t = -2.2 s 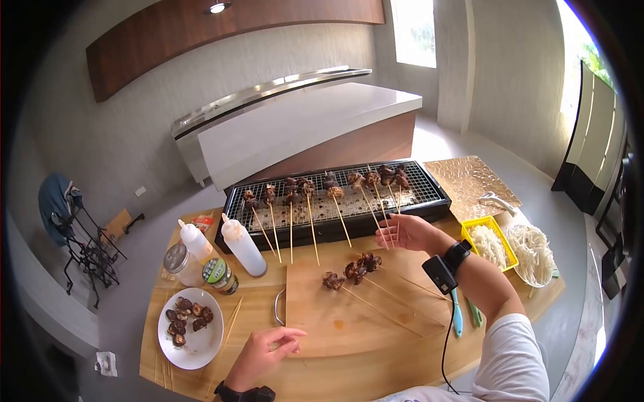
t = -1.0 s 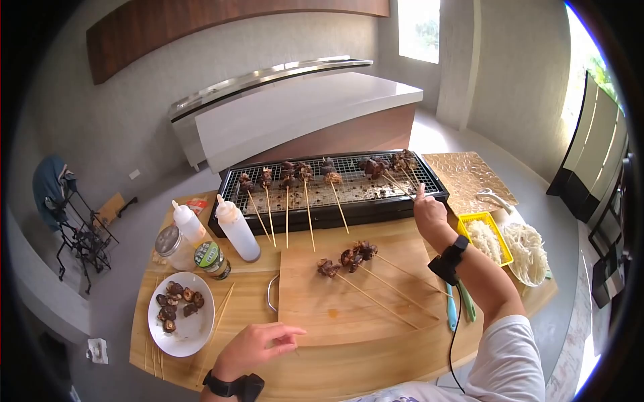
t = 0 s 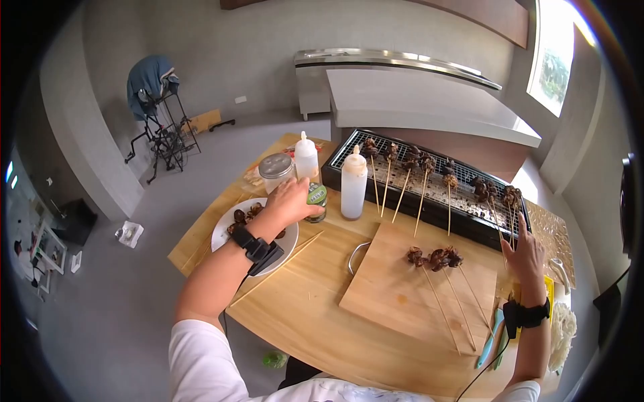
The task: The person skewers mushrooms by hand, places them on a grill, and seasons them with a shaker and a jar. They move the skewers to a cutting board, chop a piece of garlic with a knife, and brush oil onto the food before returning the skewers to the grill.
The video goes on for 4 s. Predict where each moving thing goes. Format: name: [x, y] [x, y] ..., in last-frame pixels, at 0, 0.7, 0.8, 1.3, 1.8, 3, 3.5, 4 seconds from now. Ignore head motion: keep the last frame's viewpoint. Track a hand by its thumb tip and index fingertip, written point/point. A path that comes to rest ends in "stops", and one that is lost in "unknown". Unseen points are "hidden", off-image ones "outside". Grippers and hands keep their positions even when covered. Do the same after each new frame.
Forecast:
green-lidded spice shaker: [315, 203] [309, 207] [312, 203] [451, 249] [509, 185] [375, 260] [326, 207] [329, 207]
left hand: [319, 210]/[304, 183] [317, 213]/[307, 181] [317, 209]/[307, 178] [454, 271]/[455, 218] [351, 302]/[351, 271] [380, 280]/[392, 230] [328, 219]/[332, 191] [332, 214]/[327, 179]
right hand: [504, 245]/[523, 212] [426, 288]/[424, 272] [422, 283]/[421, 260] [485, 238]/[448, 230] [504, 188]/[517, 179] [398, 235]/[366, 239] [393, 326]/[378, 303] [398, 363]/[378, 346]

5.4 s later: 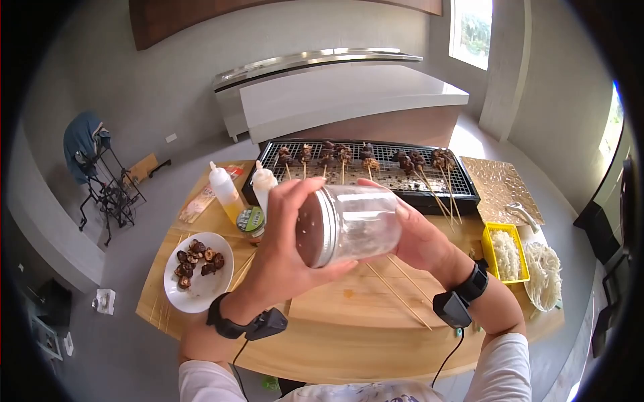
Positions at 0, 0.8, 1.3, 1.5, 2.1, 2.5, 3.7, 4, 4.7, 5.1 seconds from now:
bunch of mushroom skewers: [426, 168] [426, 168] [426, 168] [426, 168] [426, 168] [426, 168] [425, 168] [447, 132] [435, 164] [435, 157]
clear jar with metal lid: [348, 225] [447, 137] [476, 150] [475, 147] [298, 250] [179, 200] [202, 211] stops
left hand: [348, 263]/[320, 182] [267, 314]/[250, 277] [268, 320]/[265, 303] [267, 320]/[265, 303] [295, 291]/[264, 208] [183, 213]/[159, 176] [189, 214]/[176, 180] [209, 251]/[192, 208] [248, 339]/[253, 302] [252, 339]/[256, 302]
right hand: [403, 205]/[364, 184] [447, 138]/[467, 121] [474, 146]/[493, 138] [494, 146]/[487, 147] [331, 223]/[293, 233] [405, 192]/[408, 165] [433, 195]/[427, 199] [460, 182]/[456, 181] [461, 200]/[463, 186] [462, 191]/[465, 176]

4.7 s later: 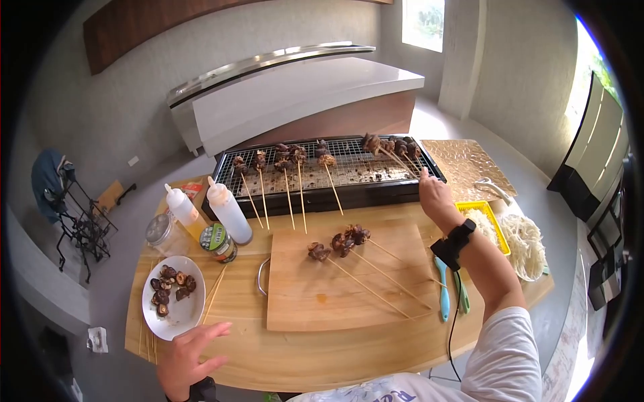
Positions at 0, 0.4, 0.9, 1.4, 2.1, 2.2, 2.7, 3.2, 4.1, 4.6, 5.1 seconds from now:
bunch of three mushroom skewers: [299, 163] [299, 163] [299, 163] [299, 163] [299, 163] [299, 163] [299, 163] [299, 163] [299, 167] [320, 150] [314, 164]
mushroom skewer: [378, 270] [378, 270] [378, 270] [378, 270] [378, 270] [378, 270] [368, 263] [372, 272] stops
mushroom skewer: [393, 256] [393, 256] [393, 256] [393, 256] [376, 237] [378, 235] [377, 284] stops
left hand: [230, 360]/[226, 323] [234, 359]/[229, 322] [238, 368]/[234, 335] [267, 229]/[257, 216] [295, 228]/[280, 224] [295, 223]/[279, 221] [303, 220]/[299, 231] [302, 219]/[302, 231] [307, 228]/[299, 241] [281, 220]/[267, 207] [283, 202]/[287, 209]
right hand: [426, 184]/[427, 170] [426, 175]/[426, 159] [414, 202]/[418, 167] [329, 198]/[335, 213] [364, 222]/[372, 220] [374, 241]/[382, 236] [363, 260]/[374, 260] [366, 228]/[382, 236] [302, 190]/[297, 197] [333, 184]/[331, 190] [319, 190]/[315, 195]

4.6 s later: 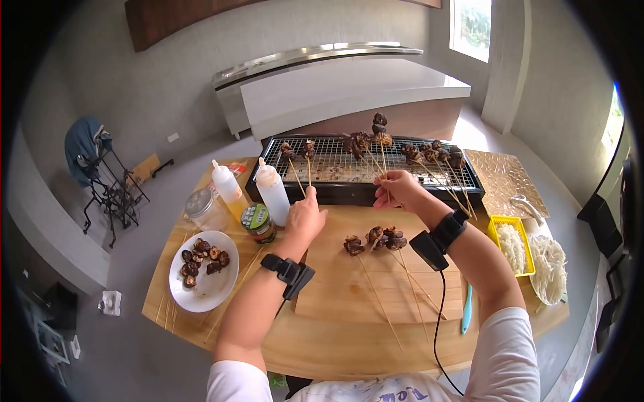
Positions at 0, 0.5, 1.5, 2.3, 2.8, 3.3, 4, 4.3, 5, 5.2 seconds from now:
bunch of three mushroom skewers: [369, 147] [364, 159] [371, 156] [364, 156] [365, 112] [363, 154] [362, 156] [361, 156] stops
pair of mushroom skewers: [299, 160] [302, 159] [336, 159] [333, 156] [358, 126] [342, 159] [338, 161] stops
left hand: [325, 209]/[312, 195] [329, 192]/[332, 199] [338, 201]/[339, 210] [347, 213]/[346, 205] [303, 331]/[317, 310] [293, 356]/[310, 331] [194, 230]/[197, 214] [189, 246]/[195, 240] [195, 267]/[202, 263] [210, 276]/[216, 270]
right hand: [380, 181]/[376, 186] [366, 185]/[361, 189] [357, 190]/[353, 192] [350, 184]/[342, 187] [388, 165]/[388, 157] [378, 191]/[377, 161] [361, 198]/[373, 174] [363, 202]/[376, 195] [374, 195]/[375, 186] [386, 195]/[387, 188]

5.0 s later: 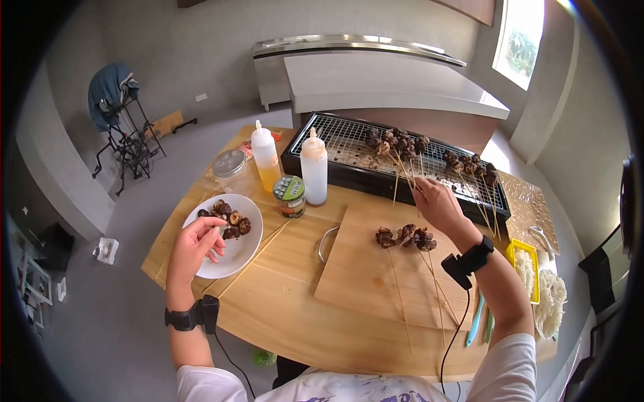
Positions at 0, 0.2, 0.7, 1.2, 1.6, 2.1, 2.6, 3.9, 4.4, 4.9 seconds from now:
pair of mushroom skewers: [383, 149] [383, 149] [387, 149] [384, 148] [384, 149] [383, 147] [379, 147] [370, 147] stops
bamboo skewer: [250, 264] [250, 264] [250, 264] [250, 264] [250, 264] [250, 264] [250, 264] [250, 264] [250, 264] [237, 271]
left hand: [218, 229]/[225, 226] [234, 243]/[241, 236] [393, 193]/[398, 197] [403, 182]/[406, 188] [406, 178]/[404, 187] [402, 173]/[401, 181] [374, 181]/[370, 184] [371, 180]/[360, 180] [258, 261]/[255, 250] [227, 299]/[221, 295]
right hand: [415, 192]/[417, 184] [426, 195]/[427, 189] [413, 187]/[418, 193] [412, 186]/[409, 191] [412, 188]/[408, 194] [413, 183]/[406, 185] [414, 187]/[415, 200] [416, 183]/[424, 190] [399, 209]/[401, 215] [365, 338]/[362, 335]

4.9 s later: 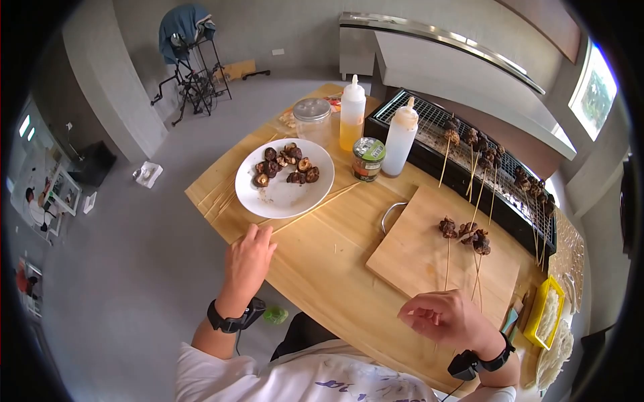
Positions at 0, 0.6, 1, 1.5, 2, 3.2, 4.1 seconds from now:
bamboo skewer: [300, 215] [345, 278] [450, 241] [399, 269] [387, 282] [368, 288] [364, 287]
shiitake mushroom: [296, 178] [296, 178] [296, 178] [300, 177] [292, 188] [319, 231] [317, 234]
left hand: [274, 243]/[269, 237] [324, 289]/[322, 284] [351, 259]/[351, 244] [296, 181]/[306, 166] [288, 194]/[290, 180] [316, 241]/[320, 222] [316, 243]/[317, 227]
right hand: [411, 321]/[409, 316] [386, 303]/[377, 294] [421, 284]/[401, 295] [403, 290]/[385, 299] [391, 304]/[378, 310] [382, 313]/[373, 319] [383, 313]/[376, 310]

